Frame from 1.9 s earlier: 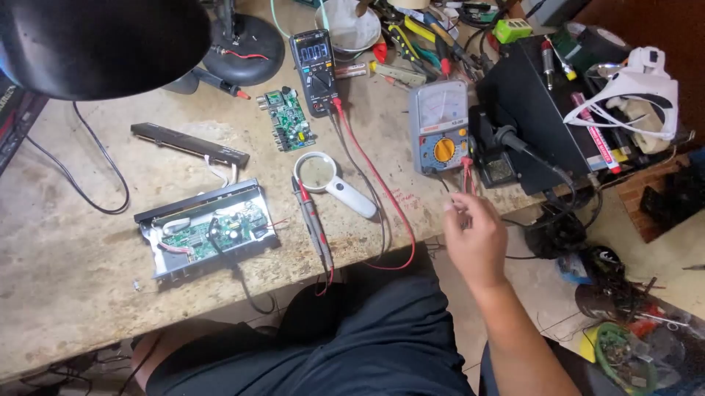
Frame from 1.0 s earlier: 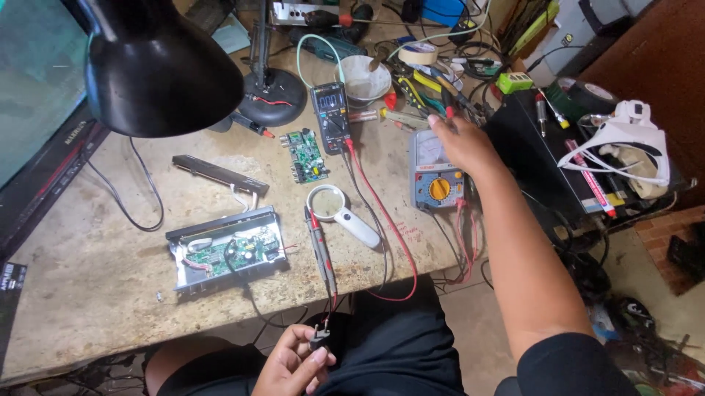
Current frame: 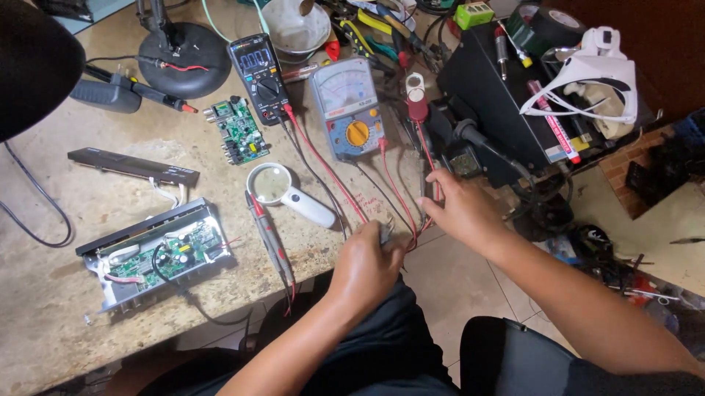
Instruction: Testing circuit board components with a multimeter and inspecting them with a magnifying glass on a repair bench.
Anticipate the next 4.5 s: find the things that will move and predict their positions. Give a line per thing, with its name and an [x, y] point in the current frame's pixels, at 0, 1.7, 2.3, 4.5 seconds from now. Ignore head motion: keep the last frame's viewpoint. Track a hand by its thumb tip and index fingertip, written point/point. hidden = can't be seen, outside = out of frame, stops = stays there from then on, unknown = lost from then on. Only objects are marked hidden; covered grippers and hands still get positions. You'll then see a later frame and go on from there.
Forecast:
black power plug with cord: [384, 234] [376, 202] [375, 201] [373, 218]
left hand: [399, 245]/[382, 252] [403, 206]/[384, 212] [410, 201]/[391, 206] [401, 221]/[383, 216]
right hand: [426, 203]/[431, 181] [542, 301]/[534, 276] [420, 249]/[424, 238] unknown

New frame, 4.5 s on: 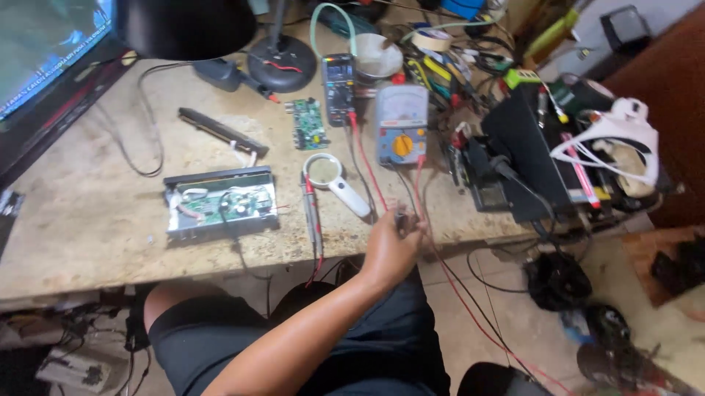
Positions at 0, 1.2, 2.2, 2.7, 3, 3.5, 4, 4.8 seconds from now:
black power plug with cord: [401, 221] [241, 274] [257, 292] [227, 284] [208, 279] [197, 262] stops
grey test probe with black lead: hidden [326, 276] [306, 308] [278, 297] [259, 292] [253, 268] stops
grey test probe with red lead: hidden [312, 265] [325, 279] [340, 234] [355, 220] [303, 186] stops
left hand: [426, 228]/[410, 222] [225, 260]/[255, 260] [260, 272]/[272, 271] [230, 269]/[235, 271] [213, 264]/[218, 269] [218, 246]/[218, 256] stops

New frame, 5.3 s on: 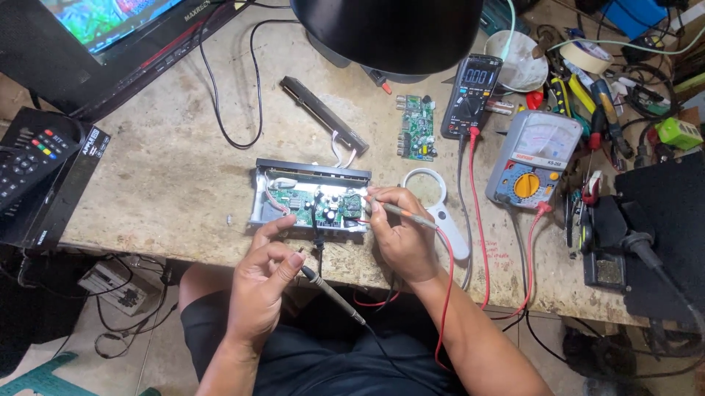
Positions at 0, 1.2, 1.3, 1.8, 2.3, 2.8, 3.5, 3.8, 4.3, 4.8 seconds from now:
grey test probe with black lead: [334, 295] [331, 293] [332, 293] [330, 294] [330, 292] [311, 265] [315, 263] [333, 279] [341, 278] [342, 277]
grey test probe with red lead: [403, 213] [400, 210] [399, 211] [397, 209] [399, 217] [339, 294] [339, 291] [379, 279] [409, 216] [402, 219]
left hand: [302, 256]/[298, 269] [301, 255]/[297, 267] [301, 255]/[297, 266] [299, 255]/[297, 266] [297, 253]/[294, 266] [287, 247]/[298, 242] [301, 252]/[302, 248] [300, 252]/[301, 248] [305, 249]/[301, 244] [306, 247]/[303, 244]
right hand: [374, 205]/[373, 199] [368, 203]/[366, 200] [367, 206]/[365, 202] [367, 204]/[366, 198] [369, 208]/[368, 199] [317, 283]/[315, 274] [319, 279]/[318, 272] [353, 260]/[342, 237] [372, 200]/[371, 195] [368, 205]/[365, 199]

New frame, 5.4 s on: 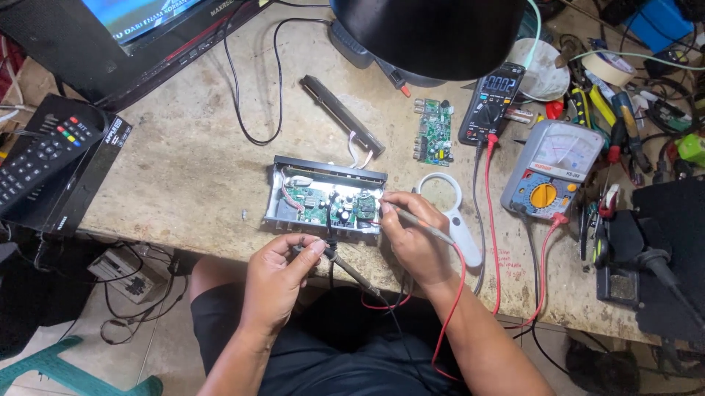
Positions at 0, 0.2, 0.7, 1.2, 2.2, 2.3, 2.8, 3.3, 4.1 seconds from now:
black power plug with cord: [297, 251] [296, 252] [300, 238] [299, 234] [298, 235] [299, 235] [300, 234] [298, 233] [318, 261]
grey test probe with black lead: [355, 274] [355, 275] [358, 259] [356, 253] [355, 252] [356, 252] [359, 253] [359, 252] [350, 307]
grey test probe with red lead: [420, 223] [419, 224] [418, 224] [417, 215] [411, 218] [413, 218] [405, 217] [408, 219] [437, 282]
left hand: [321, 246]/[321, 245] [322, 245]/[321, 244] [326, 230]/[321, 227] [324, 228]/[319, 224] [326, 227]/[321, 223] [326, 227]/[321, 224] [322, 230]/[320, 226] [321, 230]/[319, 225] [328, 255]/[328, 251]
right hand: [387, 206]/[382, 201] [386, 207]/[383, 201] [385, 206]/[382, 201] [384, 197]/[381, 194] [373, 200]/[372, 196] [374, 200]/[373, 196] [376, 204]/[374, 197] [379, 204]/[375, 198] [390, 263]/[385, 249]

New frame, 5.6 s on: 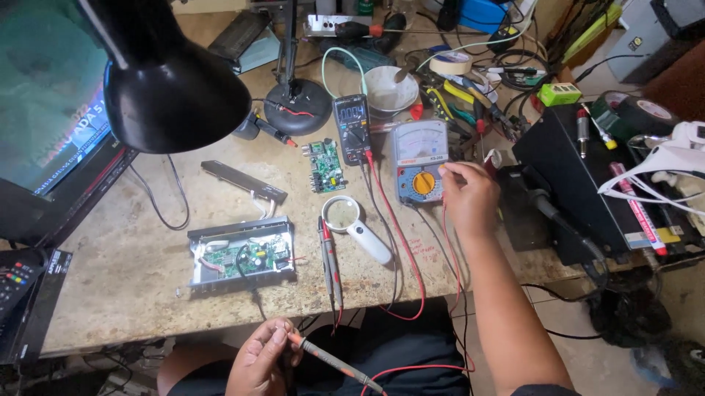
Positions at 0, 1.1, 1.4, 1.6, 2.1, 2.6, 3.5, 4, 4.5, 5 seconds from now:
black power plug with cord: [278, 339] [255, 346] [247, 346] [216, 381] hidden hidden hidden hidden hidden hidden
grey test probe with black lead: hidden [284, 368] [276, 361] [254, 388] outside stops
grey test probe with red lead: [336, 363] [345, 359] [336, 362] [340, 354] [366, 270] [338, 287] stops
white magnifying glass: [355, 227] [355, 227] [355, 227] [355, 227] [355, 227] [358, 203] [326, 185] [327, 172] [318, 180] [274, 241]
open set-top box with circuit board: [242, 255] [242, 255] [242, 255] [242, 255] [242, 255] [241, 249] [250, 269] [249, 272] [245, 262] [245, 260]
left hand: [284, 328]/[292, 331] [267, 322]/[270, 329] [242, 326]/[246, 328] [205, 352]/[210, 350] unknown
right hand: [444, 170]/[444, 166] [288, 378]/[278, 368] [270, 392]/[274, 369] [277, 372]/[275, 354] [356, 260]/[341, 234] [361, 218]/[362, 181] [330, 206]/[329, 177] [334, 189]/[335, 161] [332, 201]/[330, 174] [308, 254]/[288, 239]

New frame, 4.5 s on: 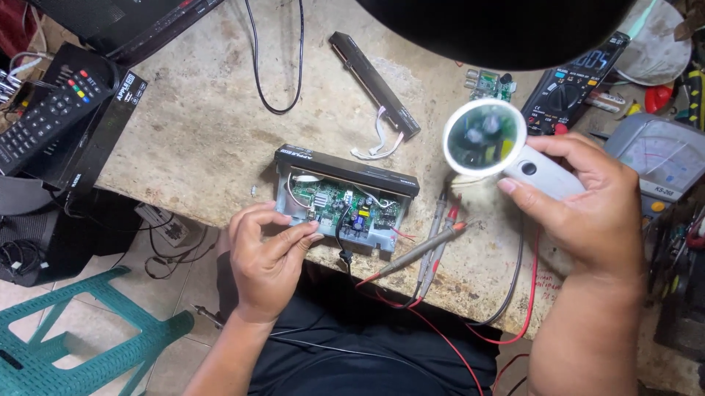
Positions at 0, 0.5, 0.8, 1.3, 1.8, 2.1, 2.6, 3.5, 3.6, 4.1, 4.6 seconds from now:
white magnifying glass: [518, 161] [434, 235] [433, 234] [525, 206] [514, 252] [498, 251] stops
open set-top box with circuit board: [343, 198] [344, 197] [343, 197] [342, 201] [326, 205] [329, 205] stops
left hand: [316, 229]/[313, 225] [318, 229]/[313, 224] [319, 229]/[312, 224] [316, 229]/[311, 223] [325, 235]/[297, 192] [383, 243]/[343, 163] [387, 240]/[349, 162] [390, 248]/[348, 165] [389, 248]/[349, 165] [364, 249]/[335, 198] [373, 238]/[363, 200]
right hand: [501, 188]/[520, 148] [446, 252]/[430, 220] [440, 254]/[428, 218] [518, 235]/[534, 200] [508, 268]/[535, 246] [403, 244]/[413, 208] [386, 237]/[394, 202] [387, 233]/[397, 205] [394, 230]/[406, 203] [399, 226]/[394, 190] [396, 205]/[395, 220]

